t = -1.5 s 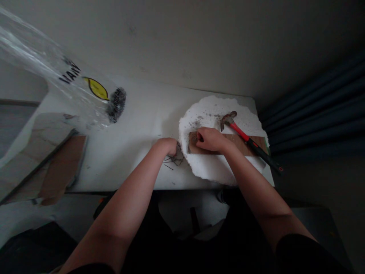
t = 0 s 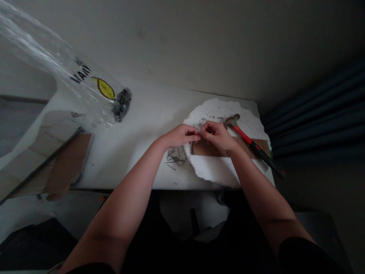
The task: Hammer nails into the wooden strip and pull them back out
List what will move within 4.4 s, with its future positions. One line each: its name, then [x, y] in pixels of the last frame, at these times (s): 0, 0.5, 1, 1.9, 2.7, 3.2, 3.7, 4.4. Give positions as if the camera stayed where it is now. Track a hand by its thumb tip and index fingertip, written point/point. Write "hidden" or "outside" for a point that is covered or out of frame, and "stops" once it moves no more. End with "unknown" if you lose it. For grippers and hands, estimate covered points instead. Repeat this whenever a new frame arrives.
thin metal nail: [200, 133] [210, 136] [204, 135] [205, 136] [200, 140] stops
left hand: [200, 139]/[198, 141] [175, 144]/[174, 143] [177, 155]/[180, 153] [177, 154]/[179, 151] [181, 154]/[180, 153] [181, 155]/[181, 153] [182, 154]/[181, 154] [184, 156]/[183, 154]
right hand: [201, 133]/[204, 133] [210, 134]/[210, 133] [204, 139]/[205, 136] [206, 138]/[206, 136] [201, 142]/[201, 142] stops

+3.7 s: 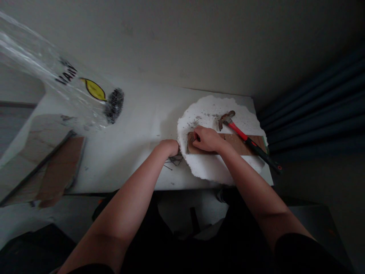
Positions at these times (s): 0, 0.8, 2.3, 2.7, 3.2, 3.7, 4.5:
left hand: [178, 154]/[178, 153] [180, 156]/[179, 154] [170, 157]/[171, 156] [172, 155]/[173, 154] [173, 156]/[174, 155] [173, 156]/[174, 155] [192, 134]/[192, 135]
right hand: [195, 142]/[195, 140] [196, 139]/[197, 139] [195, 141]/[195, 141] [195, 141]/[195, 141] [195, 142]/[195, 141] [194, 141]/[195, 140] [194, 131]/[195, 131]

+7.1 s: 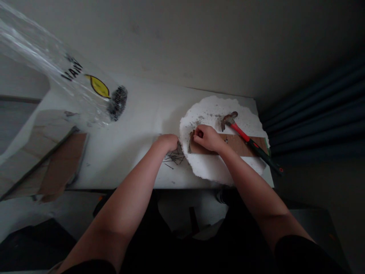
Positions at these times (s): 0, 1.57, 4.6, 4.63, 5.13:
left hand: [174, 148]/[175, 147] [201, 239]/[217, 210] unknown
right hand: [195, 137]/[197, 138] [247, 145]/[245, 146] unknown

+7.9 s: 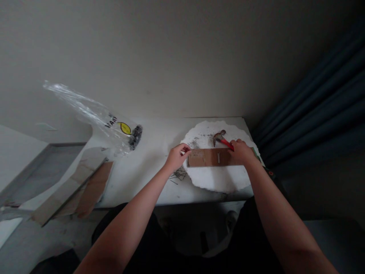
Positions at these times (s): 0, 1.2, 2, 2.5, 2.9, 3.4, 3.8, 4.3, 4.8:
claw hammer with red and black handle: [238, 151] [237, 150] [236, 150] [237, 150] [234, 145] [219, 158] [219, 157] [218, 158] [217, 159]
right hand: [230, 150]/[230, 146] [227, 146]/[229, 144] [227, 147]/[229, 145] [227, 146]/[229, 145] [225, 138]/[224, 145] [209, 154]/[210, 155] [209, 153]/[209, 153] [209, 155]/[210, 155] [208, 156]/[210, 156]

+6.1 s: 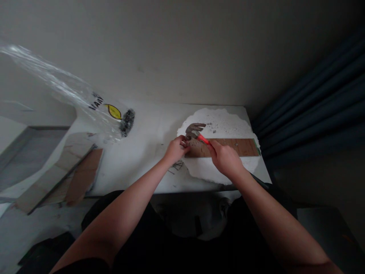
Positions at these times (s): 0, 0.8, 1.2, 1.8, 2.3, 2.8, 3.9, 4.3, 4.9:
claw hammer with red and black handle: [219, 151] [215, 151] [218, 151] [217, 151] [216, 153] [214, 156] [231, 151] [233, 153] [235, 150]
left hand: [189, 148]/[188, 142] [189, 146]/[187, 146] [189, 145]/[187, 146] [189, 145]/[187, 147] [189, 146]/[186, 147] [178, 144]/[179, 138] [169, 156]/[168, 156] [169, 154]/[165, 156] [188, 144]/[188, 143]
right hand: [209, 147]/[209, 145] [207, 148]/[208, 148] [208, 147]/[208, 145] [207, 148]/[208, 146] [207, 150]/[207, 148] [206, 152]/[206, 151] [221, 151]/[219, 147] [222, 152]/[219, 146] [225, 151]/[220, 144]

